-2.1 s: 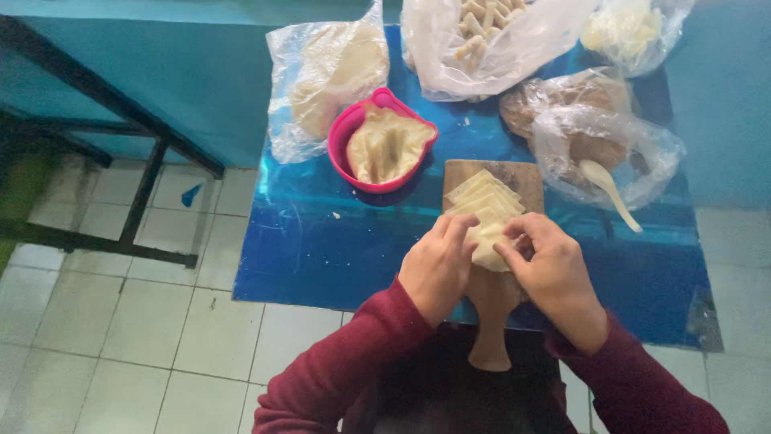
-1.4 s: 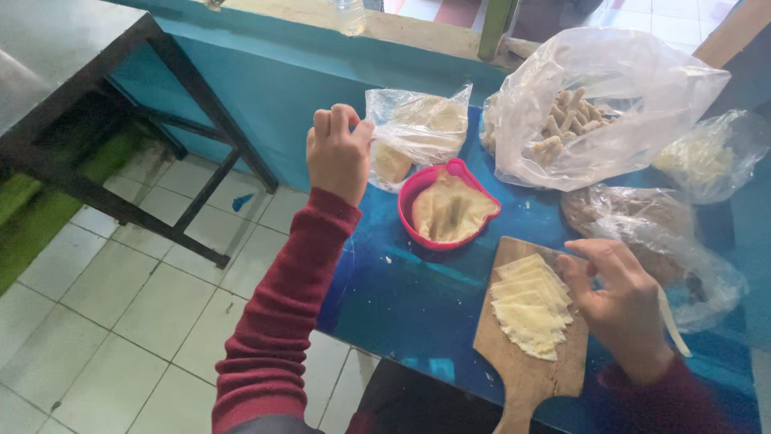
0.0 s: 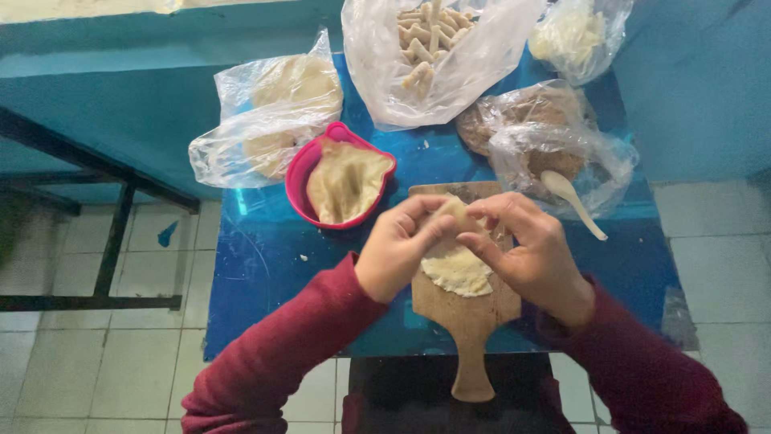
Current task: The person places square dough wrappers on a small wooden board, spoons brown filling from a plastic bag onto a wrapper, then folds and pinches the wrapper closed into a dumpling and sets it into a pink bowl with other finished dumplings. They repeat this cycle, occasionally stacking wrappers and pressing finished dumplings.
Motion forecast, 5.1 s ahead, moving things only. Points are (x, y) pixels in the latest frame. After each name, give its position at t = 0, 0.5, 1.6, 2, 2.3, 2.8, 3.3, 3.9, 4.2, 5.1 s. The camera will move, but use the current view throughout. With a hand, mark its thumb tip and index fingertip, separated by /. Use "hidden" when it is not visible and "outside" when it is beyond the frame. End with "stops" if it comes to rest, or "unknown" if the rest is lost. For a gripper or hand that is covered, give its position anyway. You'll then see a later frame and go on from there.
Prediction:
thin pale dough wrapper: (454, 222) (465, 248) (472, 271) (462, 280) (460, 276) (461, 274) (463, 276) (463, 277) (459, 276) (460, 284)
left hand: (436, 213)/(447, 200) (457, 239)/(462, 238) (471, 284)/(461, 263) (447, 277)/(442, 269) (440, 263)/(429, 258) (439, 270)/(429, 262) (439, 266)/(428, 261) (440, 269)/(433, 265) (432, 272)/(425, 266) (448, 292)/(434, 233)
right hand: (467, 236)/(476, 213) (475, 244)/(478, 227) (485, 267)/(489, 250) (469, 275)/(472, 242) (472, 271)/(481, 248) (483, 282)/(489, 276) (489, 265)/(496, 262) (488, 264)/(496, 262) (492, 264)/(497, 260) (469, 300)/(464, 273)

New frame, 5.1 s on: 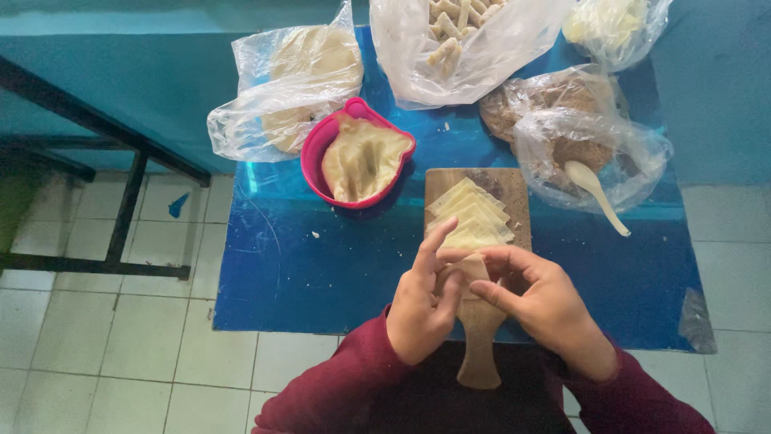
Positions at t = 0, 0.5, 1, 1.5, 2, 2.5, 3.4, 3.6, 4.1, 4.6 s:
clear plastic bag of dough wrappers: (293, 88) (293, 88) (293, 88) (305, 86) (308, 79) (303, 77) (300, 88) stops
left hand: (458, 279)/(448, 219) (459, 283)/(448, 235) (322, 156)/(323, 118) (302, 142)/(296, 149) (315, 121)/(323, 117) (294, 115)/(295, 105) (450, 278)/(441, 221) (450, 276)/(440, 219) (452, 267)/(439, 214) (456, 263)/(442, 210)
right hand: (478, 289)/(474, 262) (489, 285)/(489, 273) (483, 255)/(494, 230) (394, 221)/(380, 178) (393, 208)/(382, 197) (380, 210)/(378, 193) (502, 281)/(472, 261) (522, 267)/(496, 248) (519, 260)/(468, 235) (523, 238)/(469, 214)

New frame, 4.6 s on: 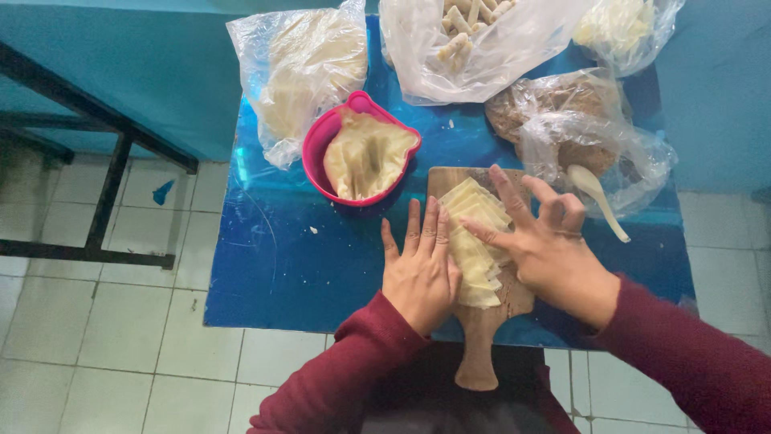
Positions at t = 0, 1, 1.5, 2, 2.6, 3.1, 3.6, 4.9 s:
left hand: (452, 262)/(440, 209) (455, 263)/(442, 209) (455, 264)/(440, 209) (454, 263)/(439, 208) (459, 268)/(440, 211) (455, 264)/(440, 210) (459, 264)/(446, 214) (334, 213)/(326, 199)
right hand: (519, 239)/(468, 214) (517, 194)/(478, 168) (504, 229)/(460, 203) (506, 201)/(462, 178) (519, 237)/(482, 209) (537, 209)/(501, 187) (416, 194)/(368, 160) (409, 236)/(382, 189)

